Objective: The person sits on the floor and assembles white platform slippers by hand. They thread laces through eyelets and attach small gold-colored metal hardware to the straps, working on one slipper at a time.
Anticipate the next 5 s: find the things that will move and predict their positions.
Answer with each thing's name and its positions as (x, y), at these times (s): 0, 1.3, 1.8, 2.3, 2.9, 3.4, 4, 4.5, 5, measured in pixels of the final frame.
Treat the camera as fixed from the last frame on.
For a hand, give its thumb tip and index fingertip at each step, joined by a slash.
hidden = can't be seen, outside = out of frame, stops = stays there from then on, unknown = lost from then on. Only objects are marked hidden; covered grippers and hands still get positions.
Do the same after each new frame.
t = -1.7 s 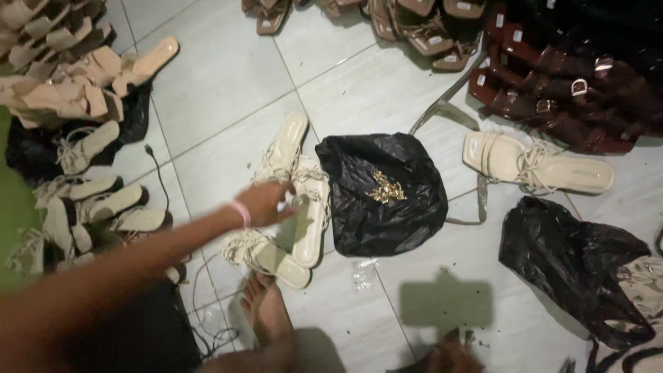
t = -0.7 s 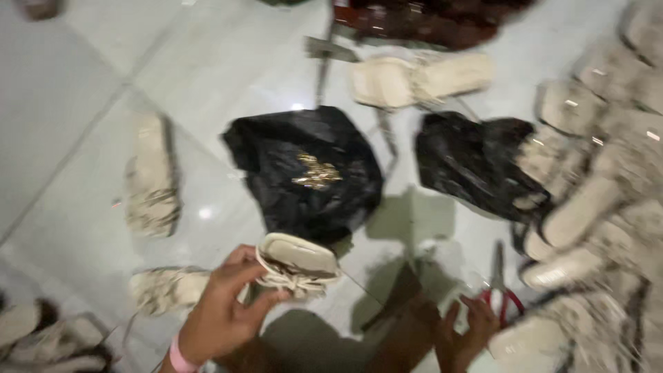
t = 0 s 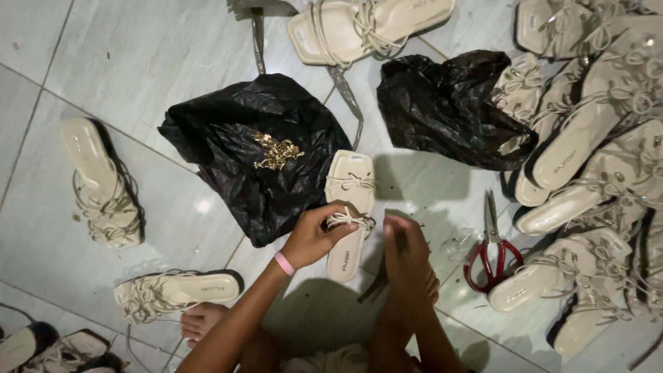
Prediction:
cream lace-up slipper: (348, 214) (329, 229) (367, 198) (377, 199) (377, 194) (383, 191) (378, 187) (370, 186) (368, 184)
left hand: (354, 228)/(354, 221) (307, 199)/(307, 195) (315, 200)/(320, 198) (327, 203)/(331, 202) (323, 199)/(325, 198) (335, 197)/(335, 193) (324, 189)/(328, 186) (319, 186)/(323, 183) (322, 184)/(324, 180)
right hand: (388, 227)/(390, 217) (307, 209)/(313, 194) (318, 207)/(322, 192) (330, 211)/(337, 197) (331, 201)/(333, 193) (341, 195)/(342, 188) (337, 191)/(338, 185) (327, 185)/(328, 181) (325, 183)/(326, 174)

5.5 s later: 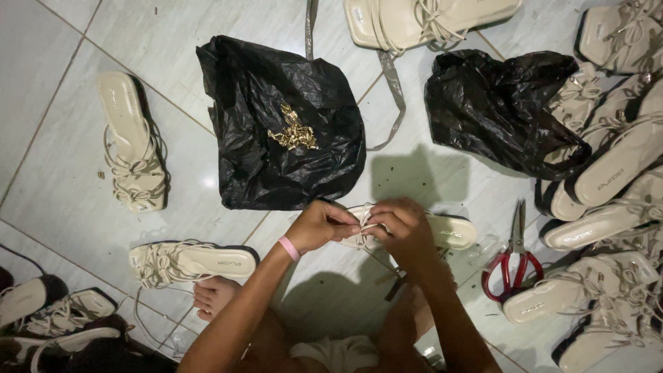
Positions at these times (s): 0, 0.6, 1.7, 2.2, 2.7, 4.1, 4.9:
left hand: (359, 230)/(360, 227) (353, 224)/(357, 225) (355, 218)/(358, 216) (355, 218)/(357, 216) (351, 220)/(355, 218) (345, 219)/(348, 219) (344, 220)/(347, 220)
right hand: (369, 229)/(375, 222) (362, 234)/(374, 222) (360, 223)/(367, 216) (359, 221)/(366, 216) (357, 225)/(364, 220) (352, 222)/(358, 217) (351, 225)/(358, 221)

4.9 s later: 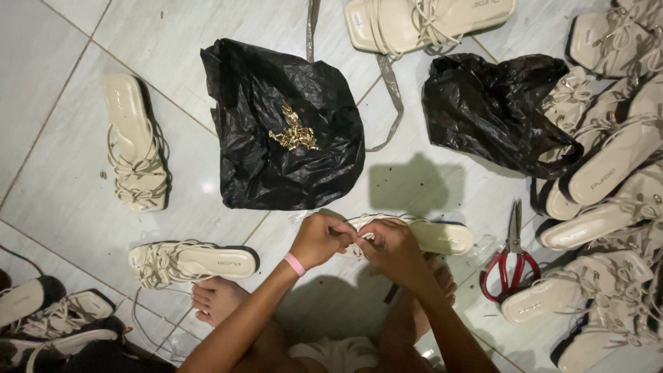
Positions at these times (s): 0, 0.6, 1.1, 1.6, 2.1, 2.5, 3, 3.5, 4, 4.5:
left hand: (351, 236)/(354, 235) (353, 236)/(356, 236) (353, 237)/(358, 237) (338, 206)/(344, 201) (304, 144)/(308, 135) (329, 203)/(337, 189) (355, 239)/(358, 235) (356, 239)/(359, 236) (357, 242)/(363, 238) (361, 239)/(365, 237)
right hand: (358, 241)/(365, 237) (360, 239)/(365, 235) (361, 241)/(365, 236) (362, 239)/(366, 235) (367, 239)/(372, 236) (370, 243)/(373, 240) stops

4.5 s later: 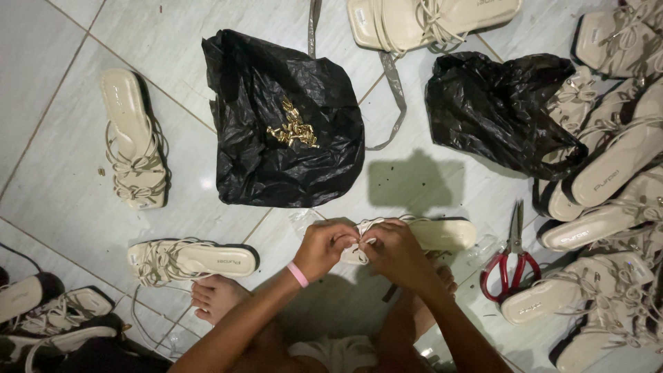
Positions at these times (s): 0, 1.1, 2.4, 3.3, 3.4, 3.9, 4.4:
left hand: (353, 240)/(357, 238) (356, 237)/(361, 231) (360, 241)/(357, 229) (350, 230)/(349, 216) (349, 233)/(350, 220) (348, 236)/(351, 227) (347, 238)/(352, 228)
right hand: (363, 246)/(367, 245) (368, 238)/(373, 219) (364, 252)/(375, 232) (357, 251)/(363, 232) (356, 242)/(359, 227) (355, 237)/(360, 235) (358, 241)/(361, 238)

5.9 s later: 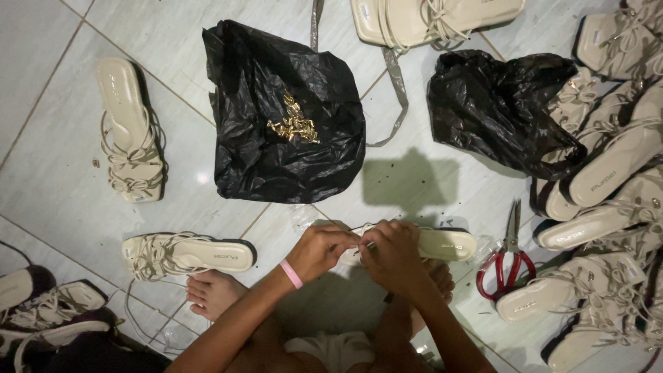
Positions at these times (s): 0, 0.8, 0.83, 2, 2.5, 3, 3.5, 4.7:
left hand: (348, 245)/(358, 240) (349, 234)/(354, 229) (349, 233)/(355, 229) (353, 240)/(357, 242) (349, 243)/(351, 246) (343, 245)/(345, 245) (343, 247)/(346, 247) (347, 251)/(350, 248)

